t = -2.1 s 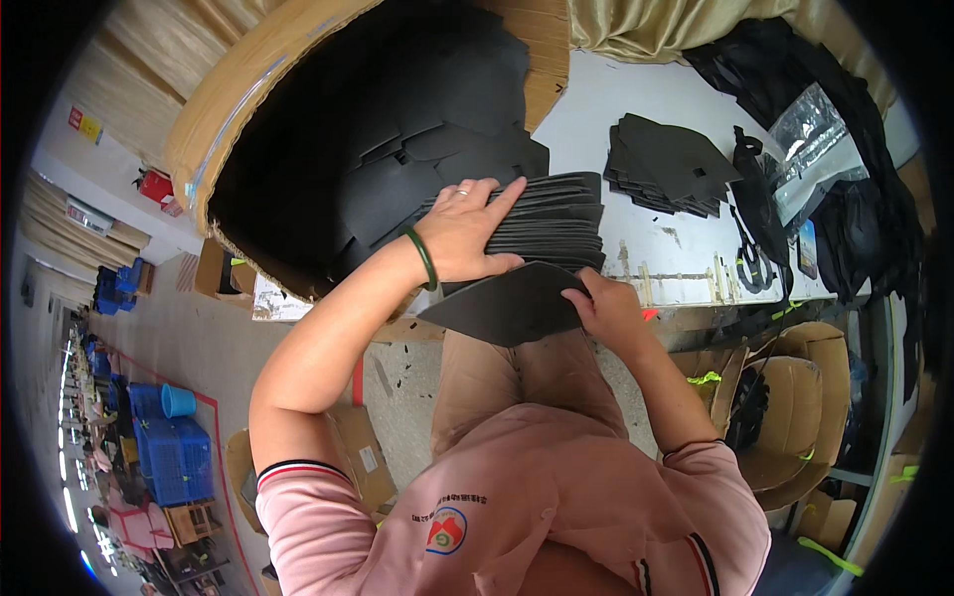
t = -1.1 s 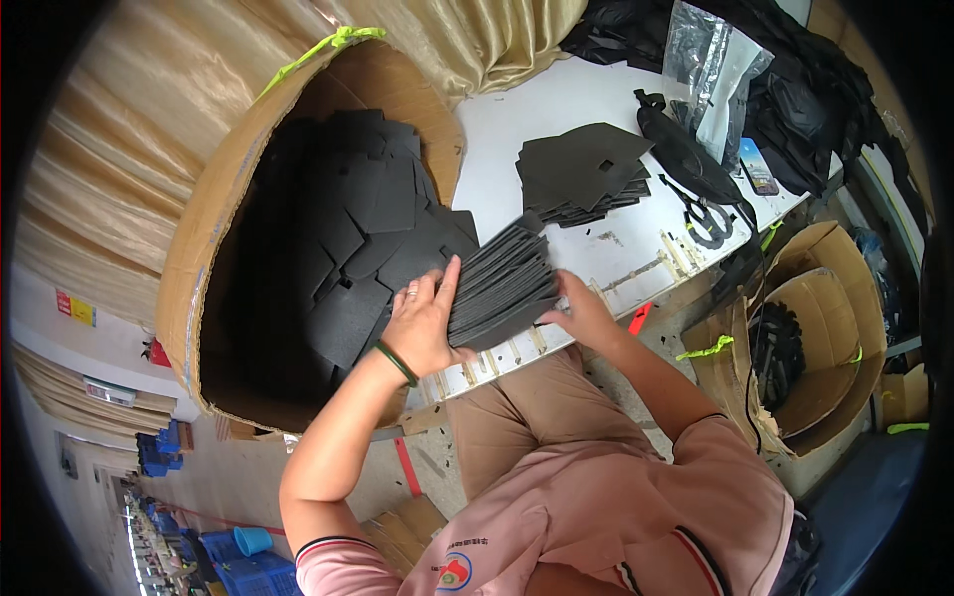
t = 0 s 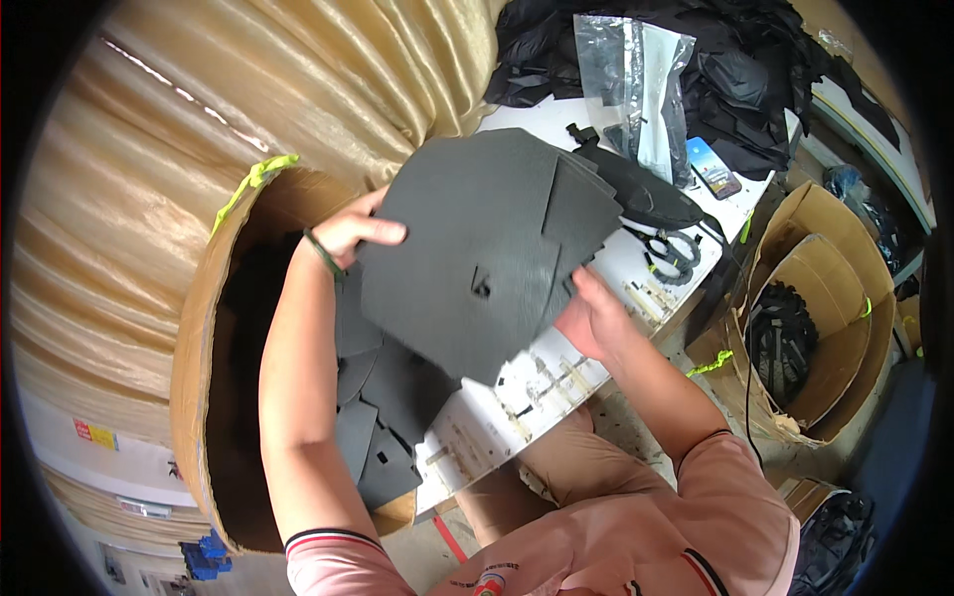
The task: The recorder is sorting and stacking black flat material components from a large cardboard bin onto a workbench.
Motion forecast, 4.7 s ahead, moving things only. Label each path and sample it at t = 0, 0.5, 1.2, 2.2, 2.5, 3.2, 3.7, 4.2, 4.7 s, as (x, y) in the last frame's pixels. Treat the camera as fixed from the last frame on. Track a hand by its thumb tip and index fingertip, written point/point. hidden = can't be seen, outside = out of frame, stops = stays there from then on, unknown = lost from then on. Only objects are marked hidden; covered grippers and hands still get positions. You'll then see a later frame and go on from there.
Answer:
thick stack of black panels: (484, 253) (534, 242) (485, 189) stops
single black panel: hidden hidden hidden (310, 359) (380, 363) (468, 346) stops
left hand: (404, 241)/(427, 194) (503, 251)/(475, 208) (502, 243)/(490, 191) (310, 401)/(316, 394) (402, 406)/(397, 402) (348, 451)/(356, 448) (325, 468)/(350, 468) (300, 457)/(309, 444) (299, 464)/(306, 452)
right hand: (575, 285)/(541, 252) (565, 277)/(570, 270) (537, 215)/(537, 217) (514, 272)/(511, 267) (444, 354)/(448, 329) (519, 334)/(521, 297) stops

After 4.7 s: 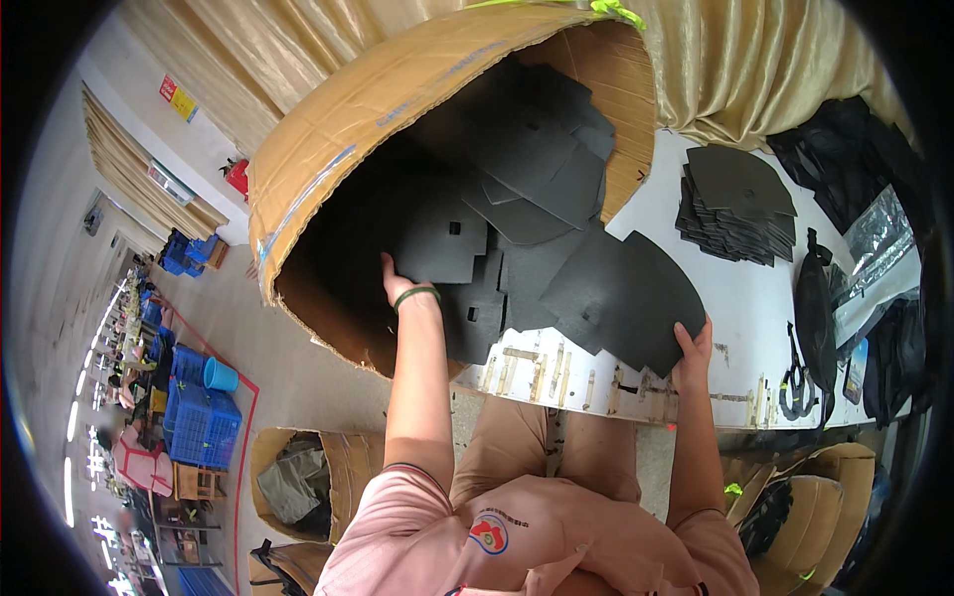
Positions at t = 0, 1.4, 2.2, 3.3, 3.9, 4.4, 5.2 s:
single black panel: (625, 298) (646, 302) hidden hidden hidden hidden hidden
bunch of black panels: (432, 235) (483, 305) (564, 318) (608, 297) (596, 326) (604, 321) (604, 327)
left hand: (384, 250)/(398, 245) (416, 349)/(432, 328) (504, 346)/(515, 331) (537, 355)/(533, 310) (501, 417)/(524, 331) (538, 382)/(531, 314) (539, 386)/(528, 295)
right hand: (680, 327)/(695, 306) (679, 316)/(688, 301) (669, 301)/(698, 291) (687, 356)/(698, 336) (640, 369)/(670, 316) (642, 368)/(671, 320) (648, 321)/(675, 277)

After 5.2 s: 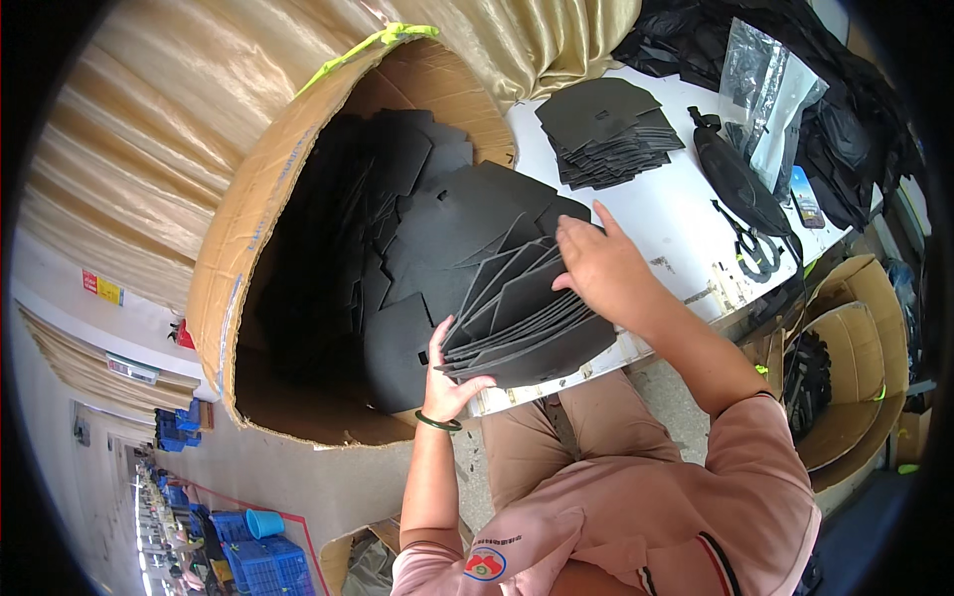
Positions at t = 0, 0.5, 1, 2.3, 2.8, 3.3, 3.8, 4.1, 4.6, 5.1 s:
bunch of black panels: (525, 310) (515, 313) (510, 322) (522, 320) (514, 328) (521, 336) (532, 335) (520, 342) (532, 339) (549, 336)
left hand: (501, 389)/(451, 319) (492, 383)/(432, 330) (498, 372)/(415, 322) (511, 360)/(445, 316) (507, 369)/(468, 327) (513, 377)/(480, 331) (520, 381)/(459, 314) (521, 381)/(475, 334) (533, 374)/(505, 329) (537, 375)/(514, 334)
right hand: (560, 282)/(560, 231) (547, 296)/(539, 277) (502, 296)/(465, 264) (526, 285)/(507, 259) (525, 371)/(490, 291) (553, 348)/(488, 288) (560, 348)/(501, 296) (572, 360)/(509, 306) (586, 357)/(529, 302) (590, 349)/(555, 276)

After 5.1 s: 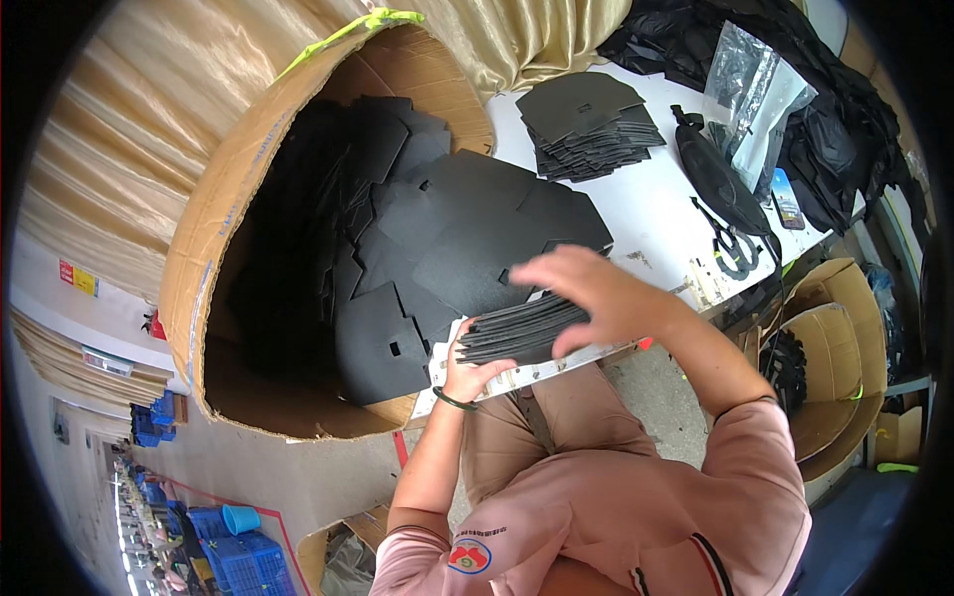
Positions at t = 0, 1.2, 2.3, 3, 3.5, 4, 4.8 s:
bunch of black panels: (525, 328) (548, 331) (544, 304) (528, 208) (602, 90) stops
small bunch of black panels: hidden hidden hidden hidden (481, 244) (485, 247) (499, 259)
left hand: (513, 367)/(490, 325) (521, 373)/(490, 330) (529, 372)/(503, 331) (486, 241)/(495, 229) (438, 251)/(443, 253) (469, 309)/(467, 312) (412, 228)/(401, 236)
right hand: (567, 342)/(533, 267) (591, 330)/(584, 263) (504, 355)/(456, 287) (623, 264)/(611, 219) (629, 84)/(629, 91) (584, 211)/(600, 187) (545, 255)/(547, 206)

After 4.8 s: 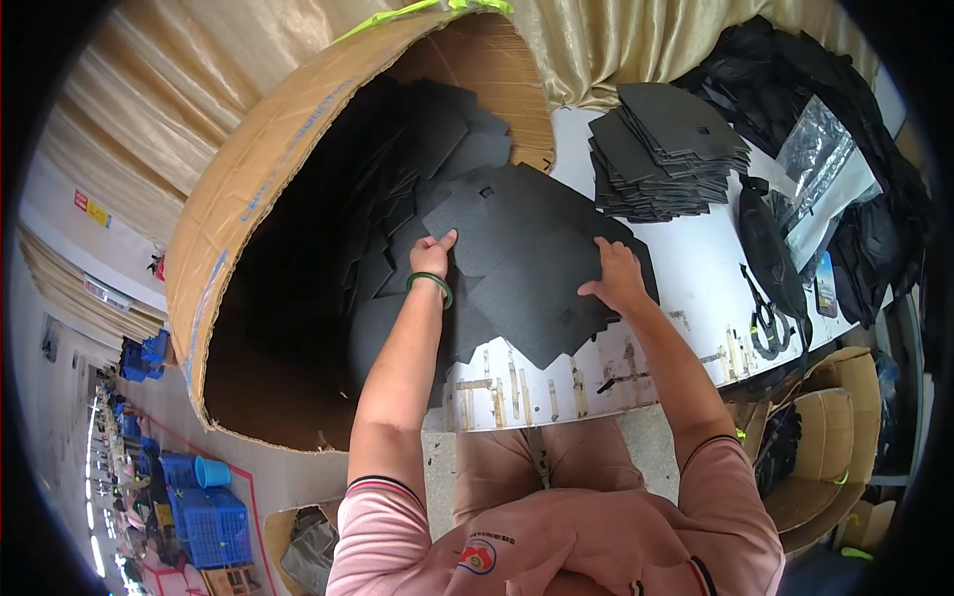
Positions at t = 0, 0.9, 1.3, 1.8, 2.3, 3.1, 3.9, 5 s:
small bunch of black panels: (537, 283) (537, 347) (575, 319) (635, 279) (654, 287) (539, 361) (570, 343) (684, 63)
left hand: (451, 231)/(437, 237) (470, 259)/(502, 263) (527, 382)/(516, 341) (494, 284)/(511, 293) (510, 244)/(510, 259) (546, 332)/(529, 316) (541, 381)/(530, 347) (538, 374)/(538, 368)
right hand: (585, 289)/(598, 239) (543, 291)/(530, 288) (632, 289)/(626, 257) (683, 311)/(683, 291) (695, 332)/(689, 317) (602, 335)/(593, 324) (633, 310)/(634, 281) (756, 101)/(750, 86)

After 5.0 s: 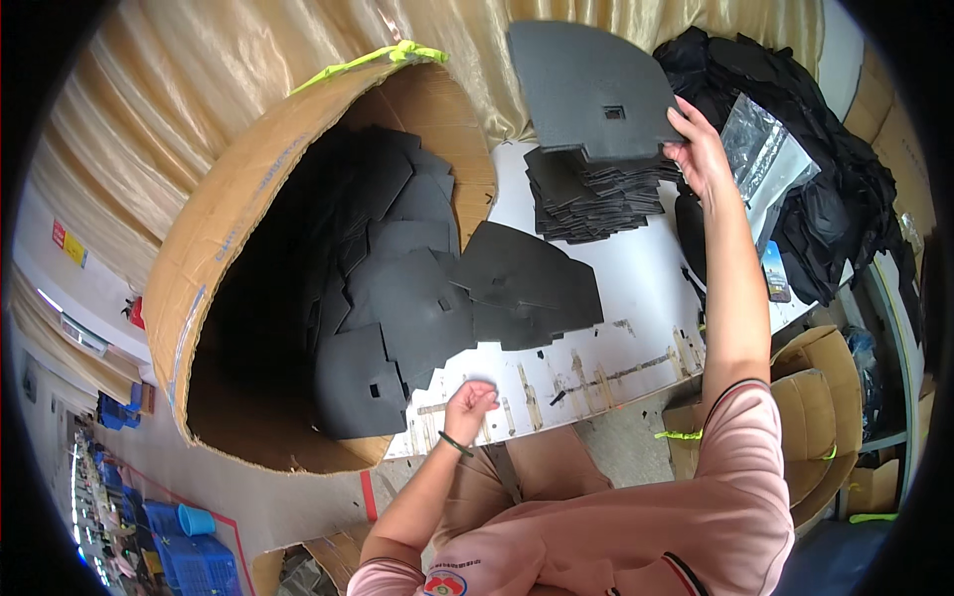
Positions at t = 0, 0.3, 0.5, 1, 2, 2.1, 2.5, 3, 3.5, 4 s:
thick stack of black panels: (593, 194) (593, 194) (593, 194) (578, 166) (564, 154) stops
small bunch of black panels: (593, 89) (589, 146) (571, 109) stops
few black panels: (529, 283) (529, 283) (529, 283) (529, 283) (542, 340) (541, 343) (553, 341) (554, 337) (574, 336) (522, 338)
black panel with square hole: (359, 381) (359, 381) (359, 381) (359, 381) (359, 381) (359, 381) (359, 381) (350, 385) (482, 339) (468, 336)
left hand: (493, 396)/(493, 390) (487, 401)/(487, 396) (487, 402)/(487, 397) (490, 408)/(490, 404) (526, 372)/(531, 364) (523, 369)/(528, 361) (416, 421)/(423, 421) (371, 421)/(383, 427) (475, 382)/(468, 395) (486, 401)/(480, 395)
right hand: (670, 111)/(667, 98) (643, 149)/(659, 145) (641, 222)/(647, 227) (590, 176)/(583, 189) (577, 329)/(574, 299) (577, 332)/(577, 302) (588, 333)/(581, 314) (592, 326)/(584, 307) (612, 327)/(593, 296) (582, 317)/(563, 292)

